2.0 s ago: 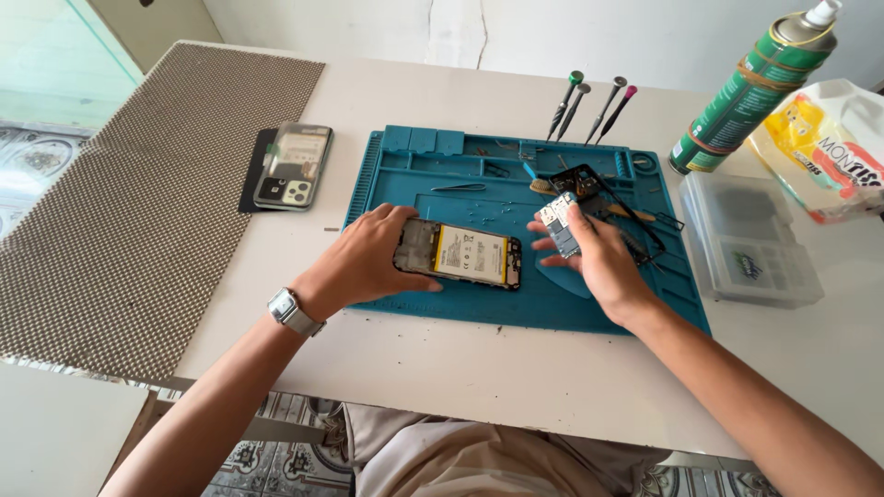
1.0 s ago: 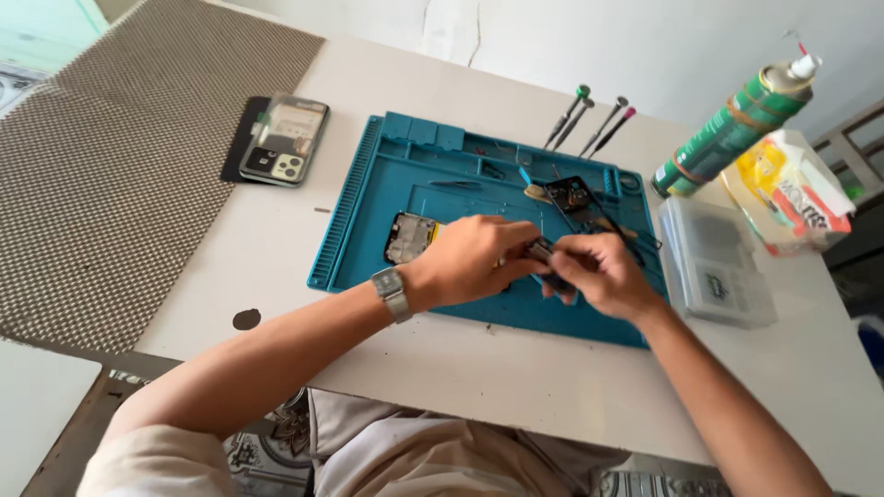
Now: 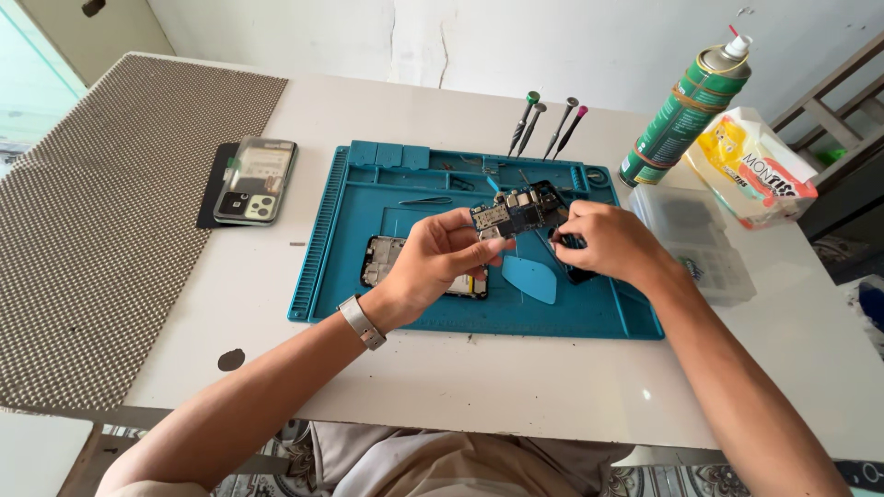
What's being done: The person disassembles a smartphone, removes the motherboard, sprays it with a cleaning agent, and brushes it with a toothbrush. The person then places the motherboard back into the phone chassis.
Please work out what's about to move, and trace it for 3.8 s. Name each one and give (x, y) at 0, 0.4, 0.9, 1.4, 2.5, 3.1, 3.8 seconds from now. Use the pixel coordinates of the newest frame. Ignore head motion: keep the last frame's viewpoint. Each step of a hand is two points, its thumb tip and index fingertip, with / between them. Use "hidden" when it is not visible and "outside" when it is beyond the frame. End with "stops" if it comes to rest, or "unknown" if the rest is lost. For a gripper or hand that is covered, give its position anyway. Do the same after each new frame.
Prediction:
phone motherboard: (508, 215) (509, 218) (525, 243) (528, 247) (467, 209) (473, 213) (465, 205)
wooden toothbrush: (497, 210) (497, 210) (497, 210) (497, 210) (584, 185) (538, 197) (541, 222)
black phone frame: (562, 229) (562, 229) (555, 223) (558, 225) (550, 249) stops
left hand: (494, 242)/(495, 240) (495, 245)/(493, 244) (512, 269)/(506, 267) (515, 276)/(511, 268) (473, 224)/(477, 212) (471, 226)/(482, 212) (459, 206)/(477, 216)
right hand: (558, 251)/(561, 240) (558, 231)/(559, 221) (518, 276)/(525, 266) (519, 273)/(529, 268) (601, 196)/(612, 188) (555, 201)/(579, 224) (558, 219)/(594, 234)

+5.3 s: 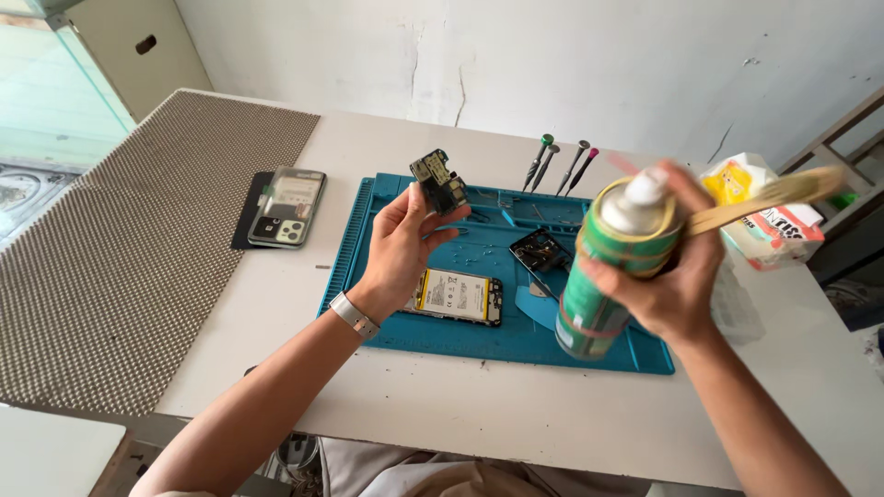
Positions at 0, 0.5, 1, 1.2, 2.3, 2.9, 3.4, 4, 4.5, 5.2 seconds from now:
phone motherboard: (438, 182) (468, 194) (460, 189) (458, 187) (453, 225) (451, 227) (494, 241) (511, 269) (504, 283) (627, 465)
wooden toothbrush: (753, 204) (666, 254) (626, 260) (619, 276) (602, 319) (630, 249) (873, 62) (787, 88) (767, 104) (647, 236)
green spray can: (613, 269) (595, 307) (587, 313) (585, 313) (577, 320) (593, 309) (728, 126) (695, 155) (685, 163) (685, 163)
left hand: (420, 188)/(452, 186) (459, 208)/(478, 196) (453, 206)/(469, 191) (451, 204)/(470, 192) (460, 232)/(474, 223) (460, 230)/(472, 224) (483, 237)/(493, 248) (491, 267)/(500, 259) (493, 281)/(502, 273) (568, 447)/(623, 463)
right hand: (591, 262)/(665, 172) (567, 297)/(592, 229) (556, 303)/(575, 233) (552, 305)/(574, 237) (542, 329)/(554, 256) (567, 298)/(585, 227) (738, 102)/(812, 74) (693, 126)/(754, 113) (687, 129)/(765, 116) (592, 242)/(639, 237)

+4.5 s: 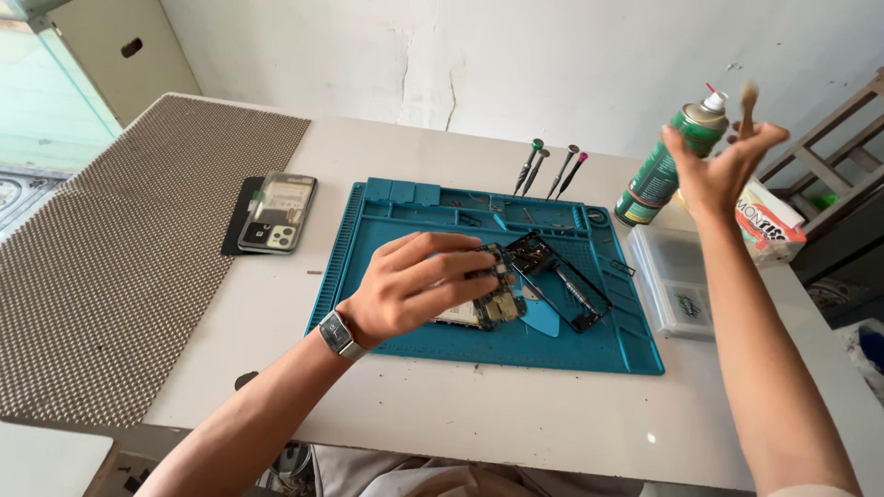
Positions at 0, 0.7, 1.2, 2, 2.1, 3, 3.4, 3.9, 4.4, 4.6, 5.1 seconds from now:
phone motherboard: (496, 290) (615, 466) (538, 330) (494, 252) (494, 255) (489, 257) (494, 256) (495, 251) (494, 249) (480, 240) (491, 249)
wooden toothbrush: (746, 115) (641, 244) (648, 227) (541, 257) (536, 263) (533, 262) (531, 260) (573, 249) (560, 259) (545, 266) (534, 255)
left hand: (485, 289)/(493, 280) (558, 449)/(611, 464) (563, 452)/(588, 466) (481, 256)/(498, 257) (482, 258)/(498, 258) (479, 262)/(492, 249) (483, 262)/(496, 250) (486, 261)/(501, 254) (486, 262)/(501, 255) (478, 254)/(493, 244) (487, 266)/(500, 253)
right hand: (671, 138)/(745, 125) (581, 248)/(627, 244) (589, 247)/(630, 242) (566, 261)/(593, 286) (553, 273)/(586, 289) (544, 273)/(584, 300) (545, 270)/(582, 294) (593, 260)/(622, 289) (576, 269)/(605, 292) (560, 275)/(590, 295) (548, 270)/(585, 297)

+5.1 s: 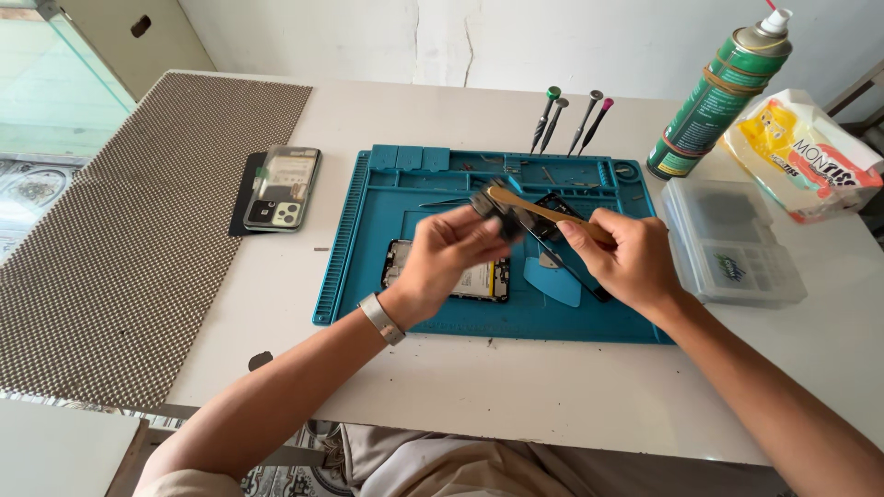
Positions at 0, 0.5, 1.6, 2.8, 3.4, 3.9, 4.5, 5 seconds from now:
phone motherboard: (500, 210) (496, 200) (474, 182) (503, 217) (518, 232) (518, 235) (508, 229) (477, 194)
wooden toothbrush: (550, 214) (546, 223) (540, 229) (550, 219) (551, 218) (551, 217) (543, 225) (542, 228)
left hand: (496, 229)/(510, 214) (490, 219)/(505, 204) (444, 178)/(472, 206) (486, 215)/(509, 220) (505, 232)/(523, 230) (505, 235)/(521, 235) (494, 226)/(512, 224) (464, 194)/(483, 206)
right hand: (565, 229)/(607, 256) (560, 237)/(595, 262) (552, 244)/(582, 264) (564, 234)/(598, 259) (567, 232)/(599, 260) (565, 232)/(602, 259) (557, 239)/(586, 257) (556, 242)/(586, 262)

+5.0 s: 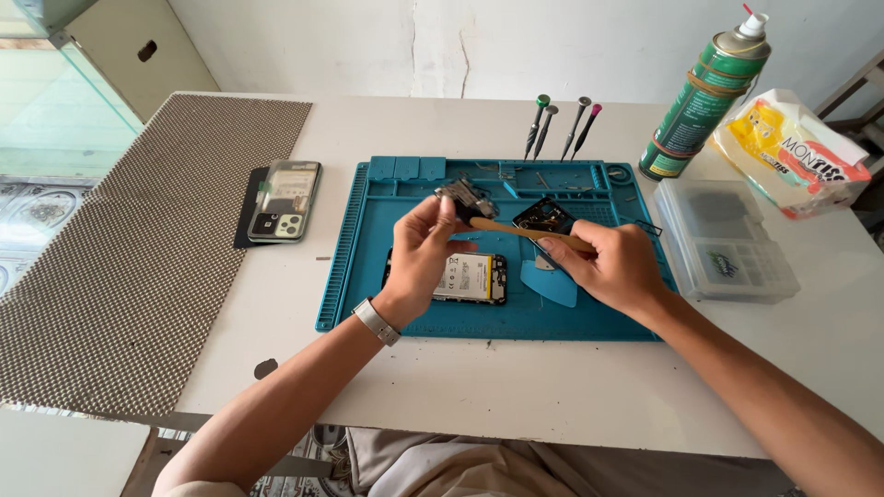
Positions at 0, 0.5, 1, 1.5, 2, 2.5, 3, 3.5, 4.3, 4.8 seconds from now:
phone motherboard: (467, 202) (469, 200) (494, 233) (492, 227) (477, 209) (464, 209) (474, 231) (473, 223) (458, 211) (462, 221)
wooden toothbrush: (532, 233) (532, 231) (530, 233) (529, 229) (527, 235) (530, 236) (522, 250) (526, 236) (530, 231) (532, 228)
left hand: (454, 202)/(473, 213) (450, 202)/(475, 210) (473, 223)/(498, 233) (467, 220)/(493, 228) (456, 208)/(482, 220) (444, 205)/(471, 210) (452, 207)/(492, 208) (433, 191)/(494, 210) (471, 216)/(481, 200) (478, 228)/(485, 211)
right hand: (546, 246)/(576, 265) (545, 247)/(575, 263) (542, 246)/(574, 264) (543, 244)/(577, 264) (538, 249)/(566, 266) (545, 247)/(576, 265) (536, 263)/(564, 268) (541, 249)/(566, 259) unknown

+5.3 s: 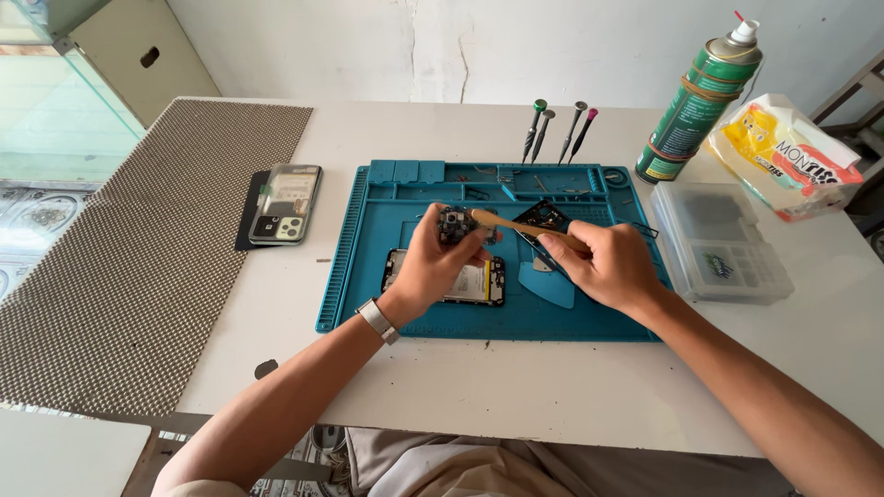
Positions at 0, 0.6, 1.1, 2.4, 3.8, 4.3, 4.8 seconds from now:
phone motherboard: (466, 225) (478, 220) (488, 218) (481, 208) (469, 200) (473, 211) (474, 216)
left hand: (480, 232)/(470, 224) (489, 239)/(488, 221) (495, 245)/(498, 229) (492, 245)/(492, 220) (456, 213)/(475, 208) (445, 200)/(481, 216) (444, 202)/(487, 198)

